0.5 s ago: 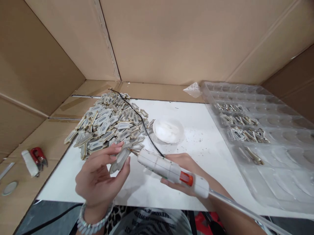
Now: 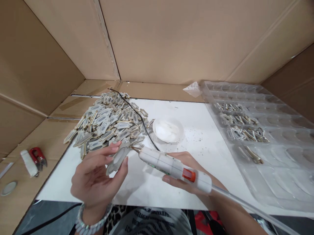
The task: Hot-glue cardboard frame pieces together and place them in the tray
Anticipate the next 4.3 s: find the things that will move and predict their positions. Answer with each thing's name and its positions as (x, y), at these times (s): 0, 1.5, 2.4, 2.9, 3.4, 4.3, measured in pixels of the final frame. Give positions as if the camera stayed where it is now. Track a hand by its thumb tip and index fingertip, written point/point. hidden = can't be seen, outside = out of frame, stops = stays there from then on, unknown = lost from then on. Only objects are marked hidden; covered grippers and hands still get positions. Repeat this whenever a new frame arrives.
white hot glue gun: (172, 168) (210, 139) (220, 138) (224, 139) (196, 157) (168, 172)
small gray frame piece: (118, 161) (97, 172) (97, 172) (97, 172) hidden hidden
small gray frame piece: hidden (171, 158) (177, 162) (179, 169) (132, 143) (123, 145)
left hand: (123, 157)/(110, 161) (140, 163)/(140, 158) (169, 164)/(175, 153) (168, 169)/(174, 164) (125, 151)/(129, 150) (122, 152)/(127, 150)
right hand: (160, 178)/(172, 180) (183, 146)/(185, 151) (190, 142)/(191, 145) (190, 142)/(192, 147) (173, 158)/(184, 165) (167, 169)/(173, 176)

